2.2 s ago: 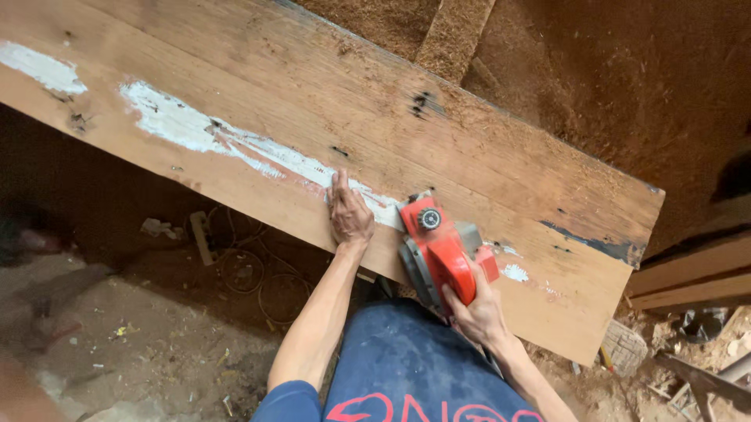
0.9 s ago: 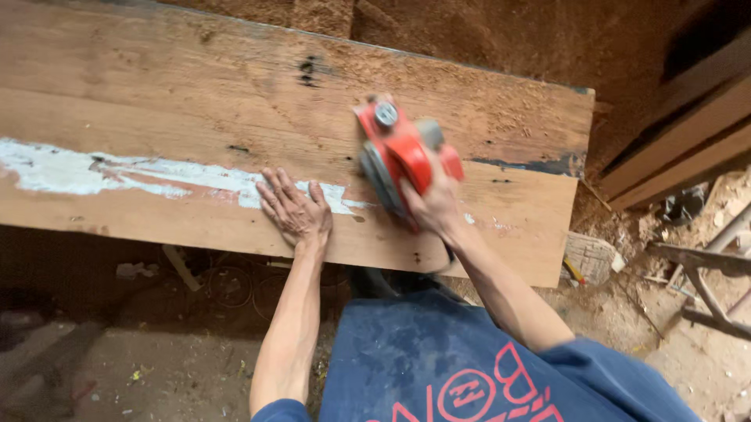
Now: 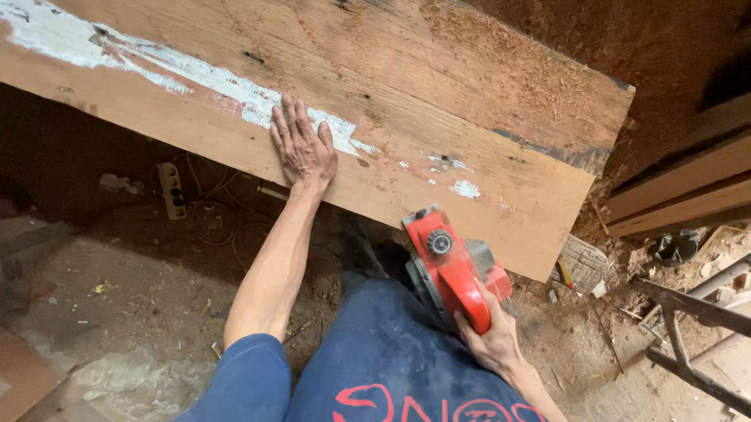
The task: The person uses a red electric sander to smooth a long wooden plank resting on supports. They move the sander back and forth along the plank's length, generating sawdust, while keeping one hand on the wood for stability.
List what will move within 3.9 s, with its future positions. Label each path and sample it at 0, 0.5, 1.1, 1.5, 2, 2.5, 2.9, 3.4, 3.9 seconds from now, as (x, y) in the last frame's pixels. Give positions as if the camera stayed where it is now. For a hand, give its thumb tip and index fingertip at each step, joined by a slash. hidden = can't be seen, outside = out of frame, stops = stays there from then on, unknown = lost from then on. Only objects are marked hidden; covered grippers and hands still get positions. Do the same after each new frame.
red electric planer (sander): (454, 270) (356, 52) (448, 188) (481, 217) outside (475, 162) (490, 286) (432, 88) (463, 117)
left hand: (323, 126)/(295, 100) (335, 127)/(304, 101) (341, 123)/(301, 96) (345, 124)/(303, 97) (358, 115)/(316, 87) (360, 149)/(325, 122) (371, 151)/(340, 124) (373, 141)/(342, 113) (383, 147)/(354, 120)
right hand: (456, 314)/(473, 278) (349, 49)/(364, 8) (453, 219)/(477, 182) (479, 251)/(508, 222) outside (471, 191)/(497, 157) (481, 322)/(508, 294) (427, 99)/(449, 62) (459, 135)/(486, 97)

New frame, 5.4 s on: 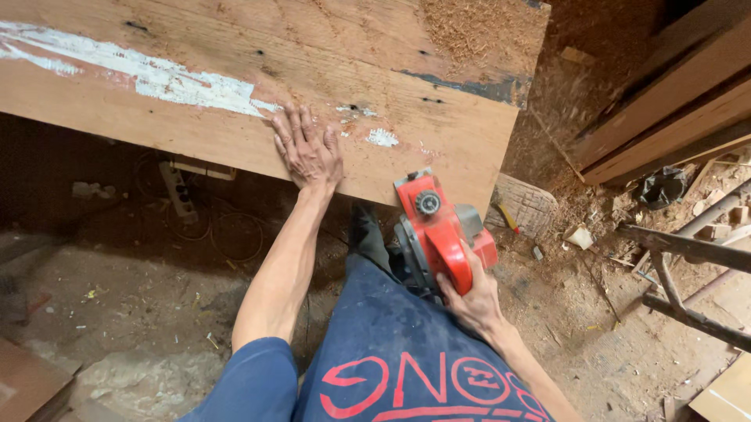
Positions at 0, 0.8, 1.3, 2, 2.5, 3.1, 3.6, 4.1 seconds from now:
red electric planer (sander): (440, 239) (446, 180) (444, 92) (482, 211) (512, 15) (460, 156) outside (476, 110)
left hand: (330, 130)/(301, 104) (340, 127)/(303, 99) (362, 113)/(322, 85) (359, 113)/(318, 80) (363, 114)/(320, 83) (365, 114)/(326, 86) (364, 117)/(327, 90) (365, 139)/(331, 121)
right hand: (440, 277)/(458, 239) (450, 207)/(472, 170) (441, 108)/(466, 72) (473, 236)/(509, 214) (501, 19)/outside (452, 178)/(483, 142) outside (503, 105)/(490, 131)

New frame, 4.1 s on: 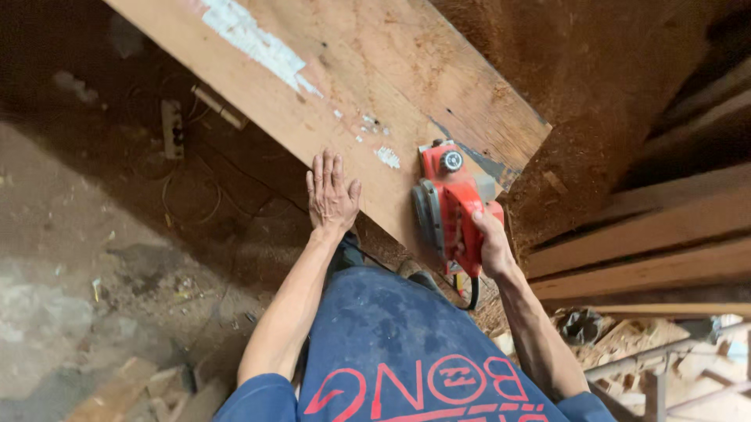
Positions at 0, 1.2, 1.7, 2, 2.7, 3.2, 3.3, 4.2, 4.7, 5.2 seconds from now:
red electric planer (sander): (455, 206) (318, 146) (472, 262) (420, 217) (330, 164) (456, 269) (443, 258) (407, 183) (426, 183) (365, 94)
black power cord: (468, 305) (468, 305) (529, 346) (443, 305) (385, 337) (480, 411) (474, 413) (433, 322) (448, 300) (426, 236)
left hand: (357, 182)/(336, 154) (372, 253)/(350, 236) (442, 286)/(436, 252) (393, 286)/(383, 277) (344, 321)/(319, 305) (439, 333)/(431, 316) (455, 344)/(445, 326) (367, 272)/(354, 265) (378, 253)/(366, 248) (350, 216)/(345, 214)
right hand: (477, 213)/(459, 227) (322, 127)/(323, 149) (496, 272)/(489, 281) (432, 232)/(434, 230) (331, 169)/(329, 143) (475, 292)/(468, 260) (458, 275)/(454, 248) (425, 195)/(423, 161) (436, 194)/(440, 163) (365, 97)/(368, 63)

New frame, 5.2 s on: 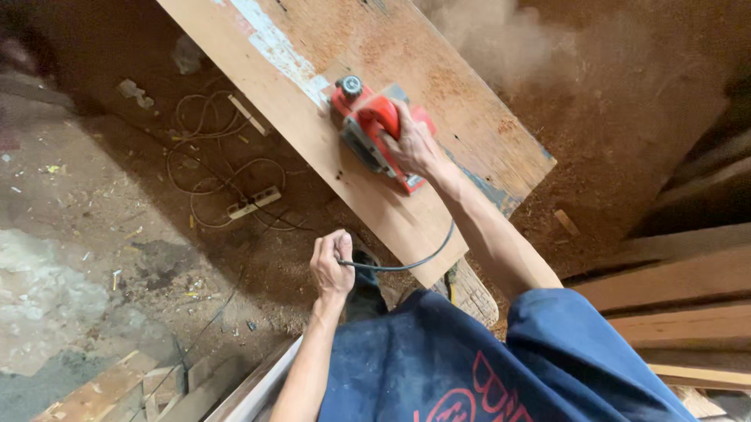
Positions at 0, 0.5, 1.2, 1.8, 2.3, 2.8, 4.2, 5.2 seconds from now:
red electric planer (sander): (378, 128) (495, 203) (451, 98) (519, 155) (442, 50) (565, 190) (526, 219) (481, 102)
black power cord: (413, 265) (480, 282) (475, 228) (516, 235) (487, 161) (418, 214) stops
left hand: (347, 237)/(343, 234) (420, 235)/(399, 196) (395, 220)/(380, 193) (427, 240)/(403, 188) (434, 234)/(403, 187) (413, 179)/(387, 141) (412, 177)/(379, 138) (415, 174)/(380, 135)
right hand: (377, 130)/(385, 102) (502, 220)/(515, 192) (455, 111)/(462, 79) (526, 168)/(540, 140) (439, 54)/(447, 23) (569, 209)/(590, 182) (535, 244)/(545, 207) (485, 119)/(497, 81)

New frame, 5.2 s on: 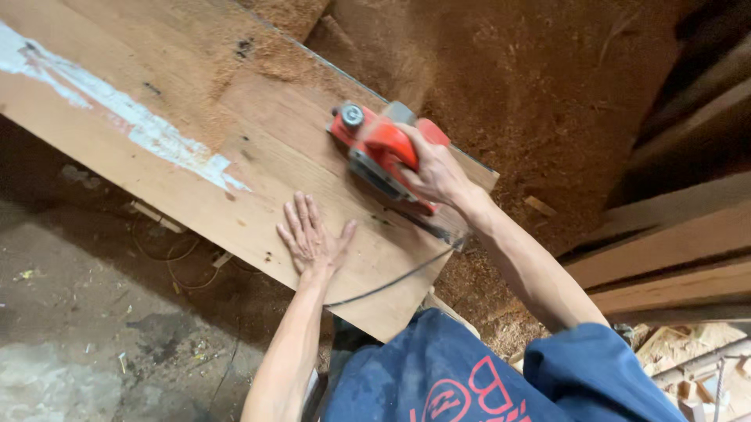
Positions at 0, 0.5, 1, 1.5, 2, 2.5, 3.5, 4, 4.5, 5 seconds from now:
red electric planer (sander): (387, 150) (478, 184) (260, 76) (374, 203) (268, 158) (295, 225) (236, 177) (288, 213) (252, 202) (141, 169)
black power cord: (393, 281) (393, 281) (393, 281) (393, 281) (393, 281) (393, 281) (382, 249) (399, 297) (290, 345) (159, 297)
left hand: (352, 224)/(305, 195) (350, 226)/(303, 197) (349, 217)/(302, 192) (291, 209)/(254, 199) (286, 209)/(246, 204) (273, 265)/(257, 261) (383, 315)/(377, 303) (404, 307)/(384, 288) (277, 346)/(271, 346) (171, 284)/(174, 284)
right hand: (397, 165)/(395, 127) (490, 202)/(498, 169) (261, 80)/(250, 42) (393, 217)/(386, 178) (266, 158)/(264, 127) (305, 232)/(296, 200) (240, 178)/(227, 139) (293, 220)/(291, 182) (246, 206)/(241, 170) (143, 170)/(122, 132)

